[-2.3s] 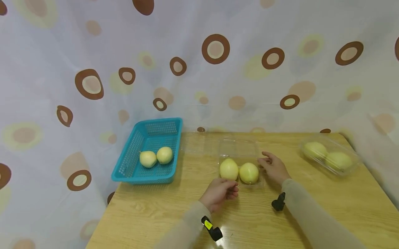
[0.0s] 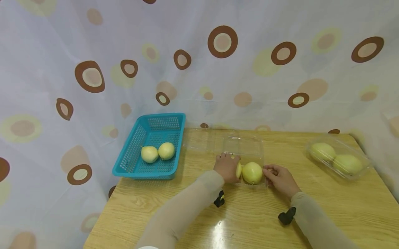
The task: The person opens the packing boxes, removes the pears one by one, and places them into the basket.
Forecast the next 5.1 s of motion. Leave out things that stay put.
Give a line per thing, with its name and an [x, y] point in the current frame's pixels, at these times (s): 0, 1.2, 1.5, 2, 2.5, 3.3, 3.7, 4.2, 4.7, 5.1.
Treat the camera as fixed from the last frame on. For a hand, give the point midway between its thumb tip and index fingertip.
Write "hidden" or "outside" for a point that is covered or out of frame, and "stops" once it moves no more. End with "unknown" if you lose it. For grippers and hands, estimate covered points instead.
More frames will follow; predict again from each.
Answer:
yellow pear: [236, 169] [234, 162] [227, 158] [205, 143] [179, 133] [157, 139] [159, 144] [161, 149] [164, 158] [166, 160]
left hand: [244, 168] [242, 161] [237, 156] [216, 141] [189, 129] [167, 135] [169, 140] [170, 143] [174, 151] [176, 154]

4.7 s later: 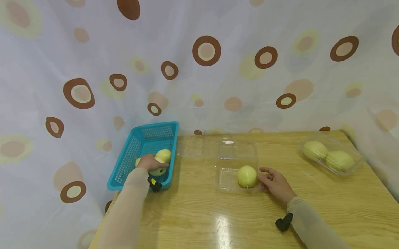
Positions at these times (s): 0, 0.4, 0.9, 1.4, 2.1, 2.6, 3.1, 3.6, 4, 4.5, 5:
left hand: [168, 159] [170, 162] [170, 164] [171, 150] [216, 151] [238, 162] [243, 166] [250, 172] stops

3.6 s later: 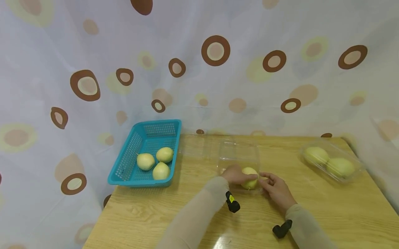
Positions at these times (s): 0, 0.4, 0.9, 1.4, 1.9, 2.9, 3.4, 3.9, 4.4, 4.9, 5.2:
yellow pear: [249, 178] [249, 178] [249, 178] [250, 179] [250, 178] [225, 159] [194, 143] [167, 147] [158, 150] [157, 154] [155, 156]
left hand: [252, 174] [253, 175] [253, 175] [254, 175] [253, 174] [232, 156] [203, 140] [176, 144] [167, 147] [165, 150] [162, 153]

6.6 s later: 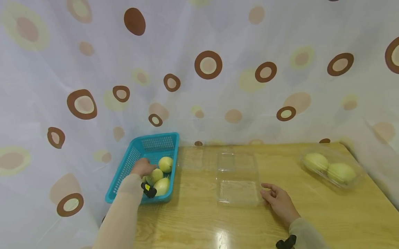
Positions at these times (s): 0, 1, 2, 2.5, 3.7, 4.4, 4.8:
open clear plastic clamshell box: [238, 178] [238, 178] [241, 178] [243, 179] [260, 185] [267, 188] [268, 186]
left hand: [160, 162] [216, 176] [227, 188] [228, 187] [237, 186] [255, 201] [251, 195]
right hand: [263, 184] [263, 185] [265, 179] [266, 179] [278, 189] [278, 193] [280, 195]

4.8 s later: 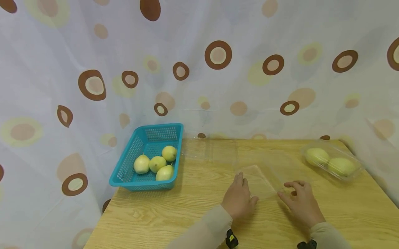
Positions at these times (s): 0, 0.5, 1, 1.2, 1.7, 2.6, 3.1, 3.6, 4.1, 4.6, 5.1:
open clear plastic clamshell box: [271, 177] [273, 174] [271, 169] [269, 165] [268, 155] [268, 151] stops
left hand: [254, 185] [252, 177] [251, 169] [251, 166] [250, 161] [250, 152] [258, 148] [274, 152] [286, 153] [301, 155] [307, 161]
right hand: [282, 185] [281, 183] [277, 177] [275, 174] [273, 167] [270, 162] [274, 166] [292, 167] [322, 157] [354, 157] [354, 159]

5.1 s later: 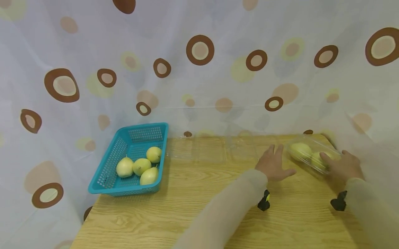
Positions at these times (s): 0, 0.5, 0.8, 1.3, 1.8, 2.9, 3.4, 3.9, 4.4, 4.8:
closed clear plastic box with two pears: [313, 156] [312, 156] [312, 157] [313, 162] [315, 168] [308, 174] [304, 178] [298, 182] [283, 184] [269, 185]
right hand: [334, 152] [328, 152] [329, 153] [331, 158] [332, 163] [325, 166] [321, 169] [313, 172] [298, 172] [283, 172]

